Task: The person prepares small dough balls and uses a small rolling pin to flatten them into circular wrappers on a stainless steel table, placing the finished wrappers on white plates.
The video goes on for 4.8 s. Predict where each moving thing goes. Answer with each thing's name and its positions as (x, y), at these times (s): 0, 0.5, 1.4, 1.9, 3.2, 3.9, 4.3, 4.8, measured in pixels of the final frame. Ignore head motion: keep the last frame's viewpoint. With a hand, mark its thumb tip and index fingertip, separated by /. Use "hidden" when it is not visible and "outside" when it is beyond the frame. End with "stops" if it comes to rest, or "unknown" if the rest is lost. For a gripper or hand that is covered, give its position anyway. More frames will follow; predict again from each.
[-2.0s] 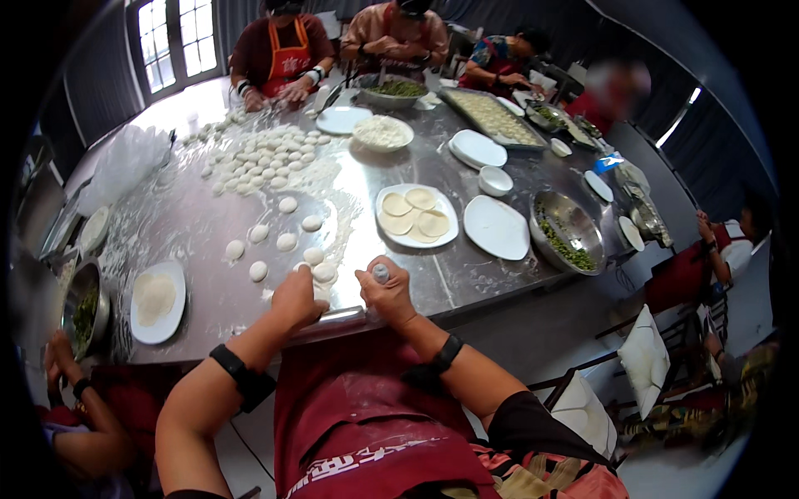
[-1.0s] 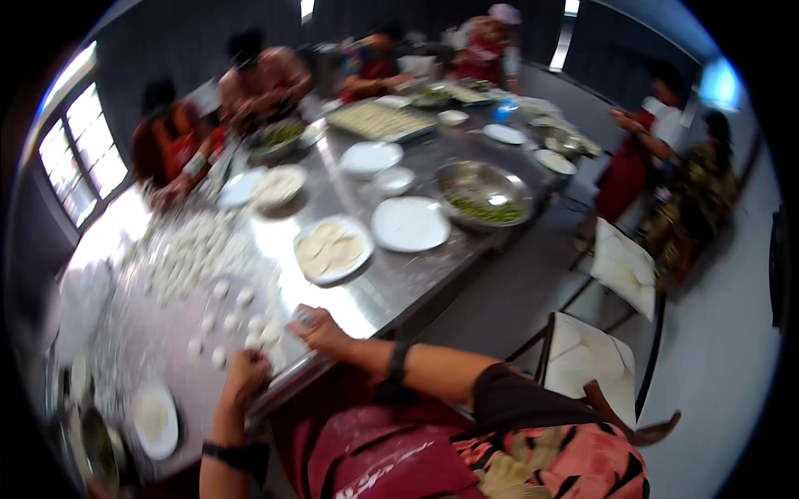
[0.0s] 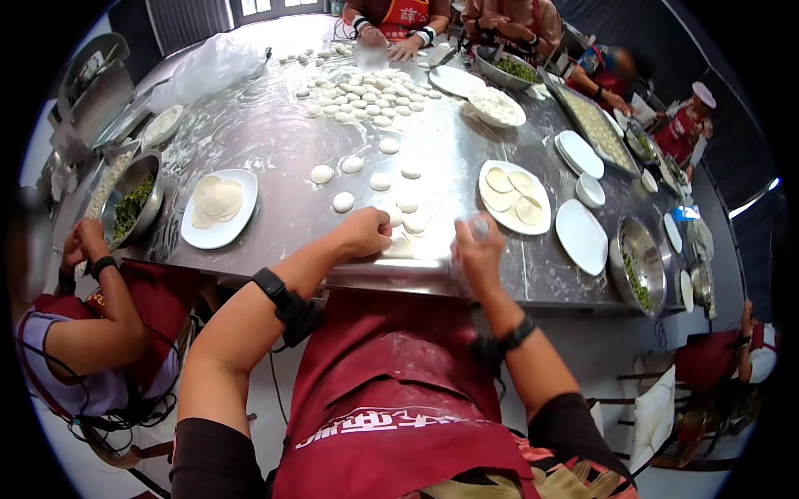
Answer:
steel rolling pin with upright handle: (402, 271) (398, 253) (402, 250) (399, 248) (405, 254) (397, 277) (410, 283) (405, 277)
white dough wrapper: (397, 246) (398, 240) (407, 234) (406, 232) (406, 236) (394, 255) (519, 201) (519, 201)
left hand: (387, 239)/(384, 238) (388, 237)/(386, 236) (399, 235)/(390, 237) (398, 232)/(395, 231) (399, 238)/(393, 236) (392, 246)/(384, 247) (466, 182)/(460, 176) (410, 222)/(419, 219)
right hand: (455, 224)/(464, 233) (447, 204)/(456, 215) (444, 202)/(455, 212) (442, 196)/(451, 204) (443, 204)/(452, 214) (441, 239)/(452, 245) (441, 254)/(451, 258) (450, 239)/(460, 248)

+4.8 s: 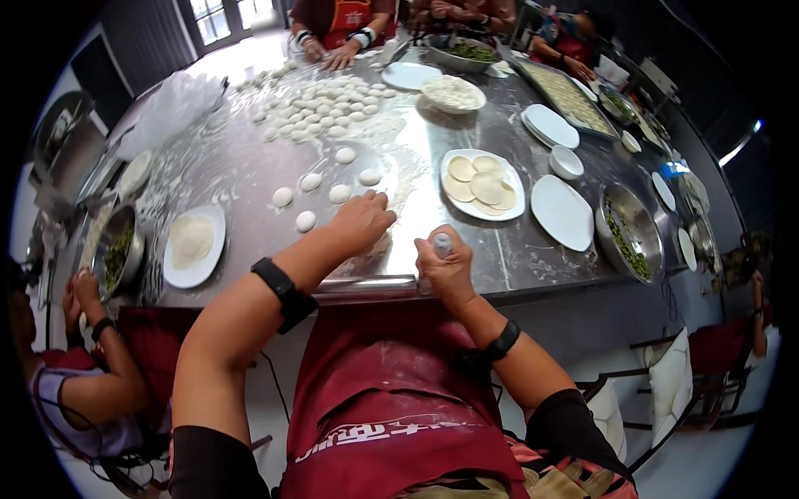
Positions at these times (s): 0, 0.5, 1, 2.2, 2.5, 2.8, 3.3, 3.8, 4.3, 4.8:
steel rolling pin with upright handle: (375, 287) (367, 291) (371, 275) (371, 279) (369, 290) (368, 265) (374, 284) (369, 291) (366, 286) (363, 288)
white dough piece: (367, 241) (360, 249) (363, 256) (371, 257) (372, 261) (376, 246) (375, 256) stops
left hand: (376, 230)/(385, 225) (363, 246)/(363, 244) (360, 251)/(357, 252) (358, 254)/(355, 253) (361, 253)/(359, 252) (367, 244)/(363, 245) (367, 250)/(361, 251) (362, 250)/(360, 252) (361, 252)/(359, 251) (362, 244)/(360, 245)
right hand: (414, 242)/(427, 249) (418, 243)/(431, 250) (413, 221)/(426, 231) (414, 224)/(422, 229) (417, 234)/(426, 240) (403, 206)/(414, 211) (410, 230)/(424, 236) (416, 237)/(426, 242) (416, 232)/(426, 238) (411, 250)/(424, 256)

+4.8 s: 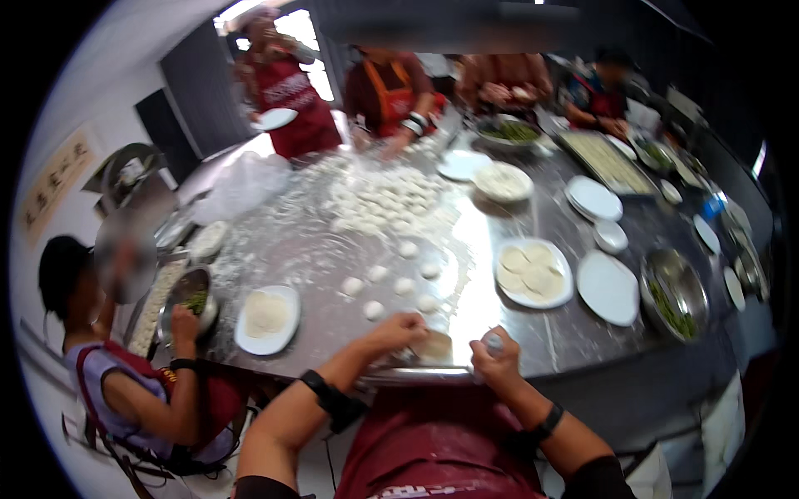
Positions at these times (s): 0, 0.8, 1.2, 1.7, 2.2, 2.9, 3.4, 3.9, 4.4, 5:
steel rolling pin with upright handle: (424, 373) (421, 370) (432, 364) (439, 360) (431, 356) (428, 390) (419, 390) (429, 375) (421, 368) (431, 386)
white dough piece: (433, 346) (538, 266) stops
white dough piece: hidden hidden hidden hidden hidden (422, 341) (408, 353) (435, 351) (434, 356) (433, 362)
white dough piece: (428, 304) hidden hidden hidden hidden hidden (409, 331) hidden hidden hidden
left hand: (424, 333)/(422, 334) (421, 316)/(421, 309) (422, 334)/(418, 325) (418, 342)/(412, 342) (428, 342)/(425, 340) (435, 331)/(433, 327) (406, 346)/(400, 342) (425, 346)/(419, 340) (422, 347)/(415, 348) (433, 353)/(427, 352)
right hand: (468, 340)/(479, 345) (451, 333)/(460, 328) (456, 320)/(464, 320) (459, 316)/(459, 316) (460, 307)/(471, 316) (473, 344)/(480, 349) (474, 347)/(484, 352) (468, 327)/(479, 334) (457, 313)/(470, 314) (477, 337)/(486, 341)

